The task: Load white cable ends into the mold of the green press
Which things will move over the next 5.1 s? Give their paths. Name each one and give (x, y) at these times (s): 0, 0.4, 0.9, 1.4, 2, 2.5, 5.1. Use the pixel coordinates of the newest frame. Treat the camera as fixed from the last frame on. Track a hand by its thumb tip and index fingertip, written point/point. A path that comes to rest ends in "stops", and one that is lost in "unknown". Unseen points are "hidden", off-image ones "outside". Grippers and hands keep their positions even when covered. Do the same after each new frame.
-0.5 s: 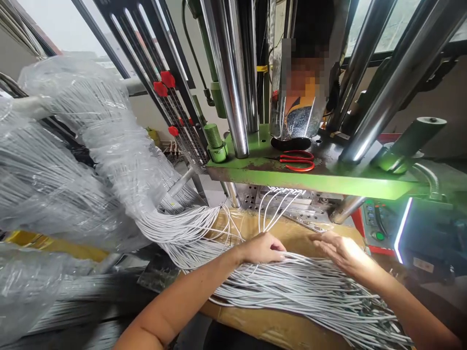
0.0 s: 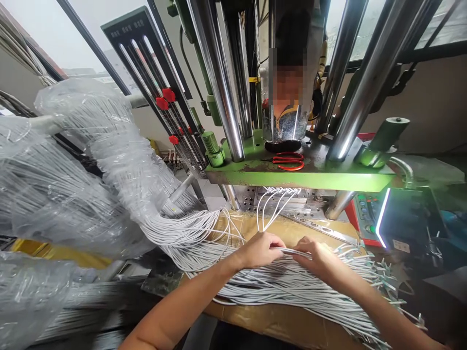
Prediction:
long metal fixture bar: (325, 230) (325, 230) (325, 230) (325, 230) (325, 230) hidden (302, 257)
small bunch of white cables: (285, 251) (290, 266) (305, 331) (311, 316) (294, 290) (275, 279) (285, 284)
left hand: (281, 254)/(286, 255) (275, 275)/(281, 279) (308, 337)/(307, 345) (312, 338)/(308, 345) (308, 293)/(307, 306) (291, 277)/(288, 278) (289, 276)/(302, 276)
right hand: (294, 254)/(291, 258) (320, 274)/(312, 274) (326, 327)/(315, 310) (344, 321)/(318, 297) unknown

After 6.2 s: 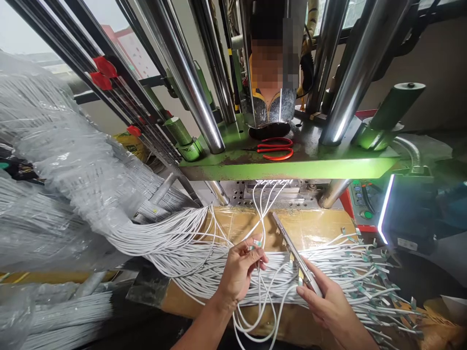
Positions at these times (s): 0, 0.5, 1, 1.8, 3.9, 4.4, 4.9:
long metal fixture bar: (296, 255) (296, 252) (295, 254) (302, 256) hidden (273, 228) (273, 228)
small bunch of white cables: (263, 277) (266, 284) (266, 285) (262, 273) hidden (268, 248) (268, 248)
small bunch of white cables: (264, 200) (264, 200) (264, 200) (264, 200) (265, 198) (261, 197) (250, 191)
left hand: (265, 249)/(263, 240) (281, 253)/(290, 252) (281, 253)/(289, 251) (268, 236)/(266, 230) (272, 205)/(272, 207) (264, 201)/(266, 203) (252, 191)/(260, 199)
right hand: (295, 281)/(298, 258) (297, 282)/(296, 259) (296, 282)/(297, 257) (304, 284)/(302, 259) unknown

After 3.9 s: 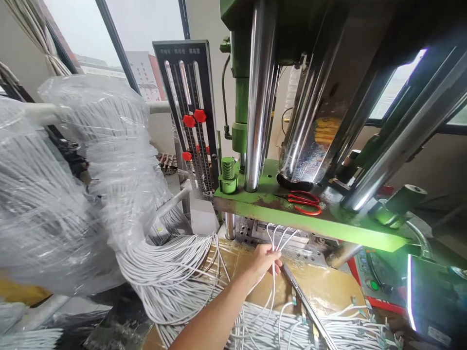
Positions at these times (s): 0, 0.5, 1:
small bunch of white cables: (277, 243) (274, 241) (267, 233)
left hand: (283, 252)/(282, 255) (276, 246)/(277, 248) (269, 234)/(274, 243)

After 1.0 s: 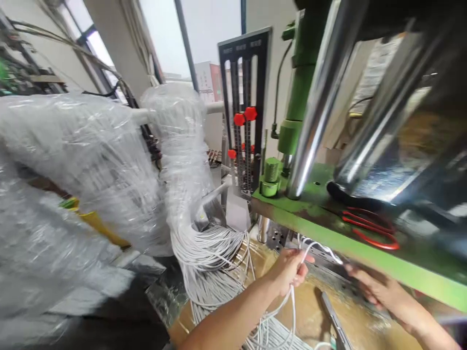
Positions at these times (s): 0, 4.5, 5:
small bunch of white cables: (318, 345) (321, 287) (321, 288)
left hand: (309, 251)/(314, 264) (330, 252)/(322, 252) (326, 253)/(325, 257)

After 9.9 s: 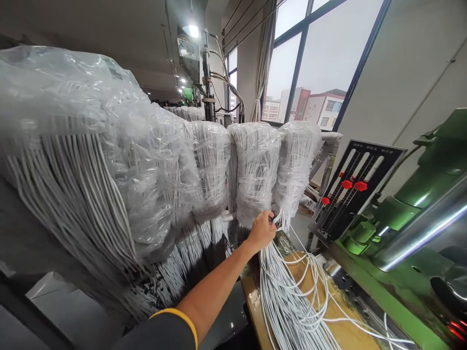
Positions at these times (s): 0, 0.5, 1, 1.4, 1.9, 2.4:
plastic-wrapped white cable bundle: (296, 165) (296, 165) (296, 165) (305, 168) (310, 161) (316, 154)
left hand: (271, 226)/(274, 217) (280, 240)/(282, 242) (237, 132)/(238, 114) (245, 129)/(236, 132) unknown

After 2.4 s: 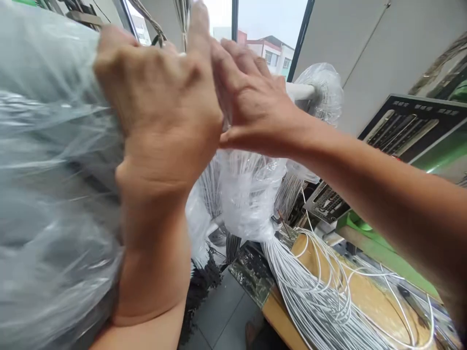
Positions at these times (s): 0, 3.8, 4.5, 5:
plastic-wrapped white cable bundle: (250, 170) (335, 162) stops
left hand: (225, 59)/(197, 19) (406, 347)/outside outside outside
right hand: (200, 107)/(203, 44) outside outside outside

